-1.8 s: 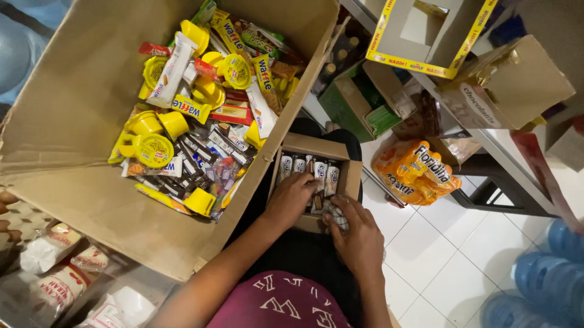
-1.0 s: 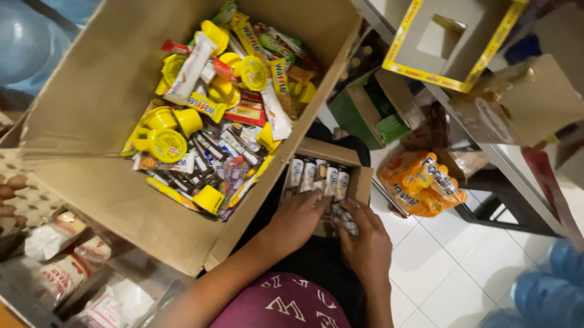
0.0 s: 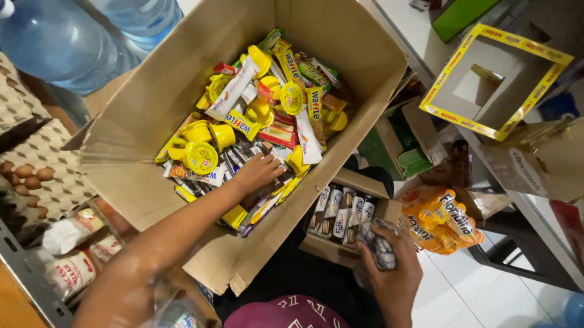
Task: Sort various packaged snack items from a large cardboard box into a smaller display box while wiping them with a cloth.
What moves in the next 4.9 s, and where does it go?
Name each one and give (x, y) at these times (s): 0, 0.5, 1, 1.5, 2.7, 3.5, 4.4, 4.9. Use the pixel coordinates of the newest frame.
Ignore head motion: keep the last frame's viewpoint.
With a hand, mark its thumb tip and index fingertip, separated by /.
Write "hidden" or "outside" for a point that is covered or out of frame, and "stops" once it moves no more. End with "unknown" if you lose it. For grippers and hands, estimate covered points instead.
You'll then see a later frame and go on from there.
checked grey and white cloth: (378, 246) (354, 261) (354, 259) (377, 276) (353, 278) (392, 259) (405, 257) (401, 253)
white and brown wafer bar: hidden (296, 183) (348, 221) (356, 234) (354, 211) (359, 249) stops
left hand: (273, 175)/(276, 171) (293, 183)/(284, 170) (356, 213)/(343, 208) (359, 209)/(368, 209) (352, 189)/(356, 188) (363, 215)/(376, 216) (373, 217)/(372, 217) (358, 221)/(371, 213)
right hand: (360, 244)/(377, 229) (339, 262)/(350, 246) (335, 264)/(348, 248) (361, 270)/(369, 263) (340, 275)/(346, 267) (376, 252)/(392, 244) (382, 248)/(399, 238) (380, 246)/(394, 239)

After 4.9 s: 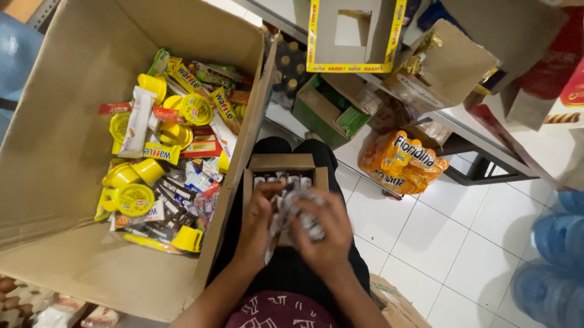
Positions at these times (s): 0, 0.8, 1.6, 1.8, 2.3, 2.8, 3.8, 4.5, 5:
checked grey and white cloth: (306, 214) (319, 219) (340, 239) (327, 238) (320, 236) (254, 237) (260, 205) (302, 229) (302, 224)
white and brown wafer bar: (276, 224) (289, 232) (278, 198) (274, 197) hidden hidden hidden hidden hidden
white and brown wafer bar: hidden hidden hidden hidden hidden hidden (244, 228) (278, 223) (275, 219)
left hand: (262, 202)/(281, 189) (281, 203)/(291, 198) (272, 196)/(277, 172) (269, 197)/(273, 168) (283, 200)/(281, 189) (156, 172)/(158, 165) (239, 209)/(259, 203) (274, 203)/(285, 187) (278, 214)/(280, 191)
right hand: (287, 216)/(293, 204) (303, 219)/(311, 203) (332, 234)/(340, 219) (317, 236)/(325, 221) (310, 232)/(315, 218) (247, 239)/(243, 222) (249, 214)/(245, 202) (290, 233)/(289, 220) (293, 220)/(299, 205)

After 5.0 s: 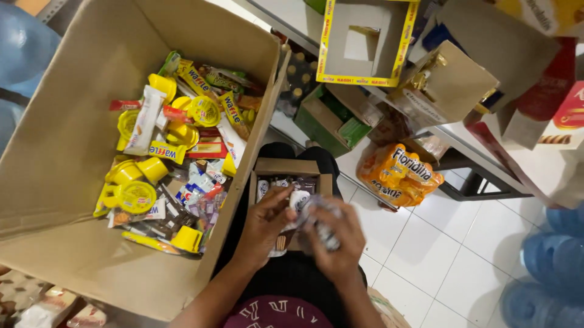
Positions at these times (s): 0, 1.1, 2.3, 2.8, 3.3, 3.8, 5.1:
checked grey and white cloth: (320, 222) (326, 224) (355, 217) (347, 228) (321, 229) (291, 225) (293, 252)
white and brown wafer bar: (290, 217) (306, 207) (271, 191) (279, 194) hidden hidden hidden
left hand: (294, 211)/(296, 189) (301, 200)/(307, 189) (276, 181)/(272, 165) (278, 196)/(287, 176) (277, 218)/(275, 212) (176, 189)/(180, 185) (258, 185)/(270, 172)
right hand: (310, 218)/(318, 204) (322, 224)/(327, 210) (342, 212)/(354, 198) (337, 224)/(346, 211) (310, 226)/(315, 212) (281, 223)/(281, 209) (278, 253)/(275, 241)

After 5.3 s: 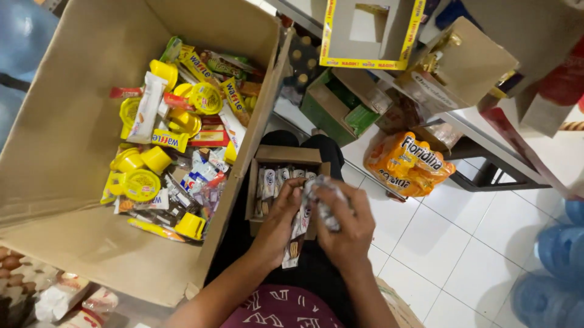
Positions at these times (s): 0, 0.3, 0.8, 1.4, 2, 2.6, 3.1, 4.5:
checked grey and white cloth: (325, 200) (309, 245) (309, 255) (328, 216) (328, 167) (310, 188) (337, 191) (322, 213)
white and brown wafer bar: (297, 228) (294, 206) (286, 199) (300, 221) (302, 186) (285, 182) (286, 200) (271, 190)
left hand: (298, 190)/(310, 186) (281, 176)/(292, 171) (273, 172)/(284, 167) (294, 179)/(302, 184) (297, 155)/(303, 151) (273, 162)/(281, 161) (290, 189)/(287, 175) (281, 200)/(281, 183)
right hand: (314, 208)/(316, 195) (295, 247)/(296, 233) (292, 258)/(294, 244) (314, 218)/(319, 202) (315, 165)/(321, 149) (297, 194)/(303, 178) (327, 187)/(337, 172) (312, 206)/(319, 193)

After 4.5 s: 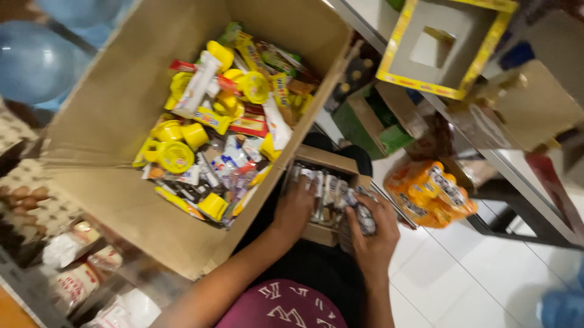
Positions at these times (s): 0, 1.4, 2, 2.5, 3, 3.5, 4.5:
checked grey and white cloth: (359, 219) (275, 172) (317, 223) (329, 227) (333, 232) (342, 241) (358, 228)
white and brown wafer bar: hidden (238, 141) (315, 185) (330, 189) (334, 181) (337, 185) (337, 200)
left hand: (309, 196)/(312, 180) (238, 138)/(244, 134) (307, 168)/(320, 163) (319, 174)/(329, 170) (323, 165)/(333, 161) (334, 171)/(338, 168) (334, 179)/(348, 182)
right hand: (350, 210)/(360, 199) (270, 176)/(266, 158) (302, 225)/(305, 212) (317, 227)/(323, 215) (318, 234)/(324, 222) (329, 239)/(336, 229) (344, 222)/(354, 209)

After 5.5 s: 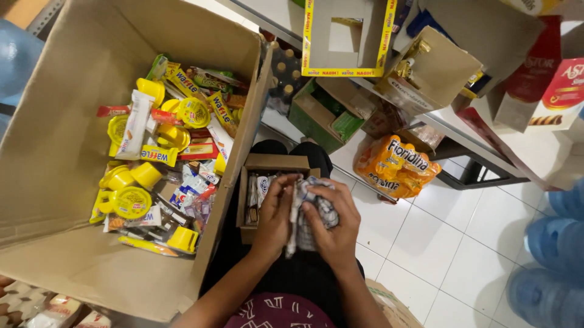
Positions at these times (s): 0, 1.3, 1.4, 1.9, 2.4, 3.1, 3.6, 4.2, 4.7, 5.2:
checked grey and white cloth: (316, 210) (326, 226) (316, 222) (285, 226) (289, 220) (289, 239) (289, 236) (292, 225) (289, 234) (293, 246)
white and brown wafer bar: (295, 215) (279, 207) (266, 208) (266, 208) (266, 208) hidden hidden hidden hidden hidden
white and brown wafer bar: hidden hidden hidden hidden (170, 180) (281, 199) (280, 195) (279, 198) (278, 203) (271, 202)
left hand: (288, 187)/(295, 179) (273, 219)/(281, 197) (230, 198)/(233, 182) (193, 216)/(197, 211) (154, 169)/(165, 160) (270, 185)/(285, 176) (269, 184)/(284, 175) (269, 188)/(278, 177) (267, 184)/(275, 182) (262, 181)/(274, 179)
right hand: (306, 204)/(312, 189) (320, 216)/(326, 200) (311, 213)/(316, 197) (279, 221)/(282, 204) (283, 220)/(284, 207) (277, 243)/(274, 231) (278, 241)/(278, 228) (286, 229)/(289, 218) (282, 238)/(282, 224) (276, 248)/(277, 240)

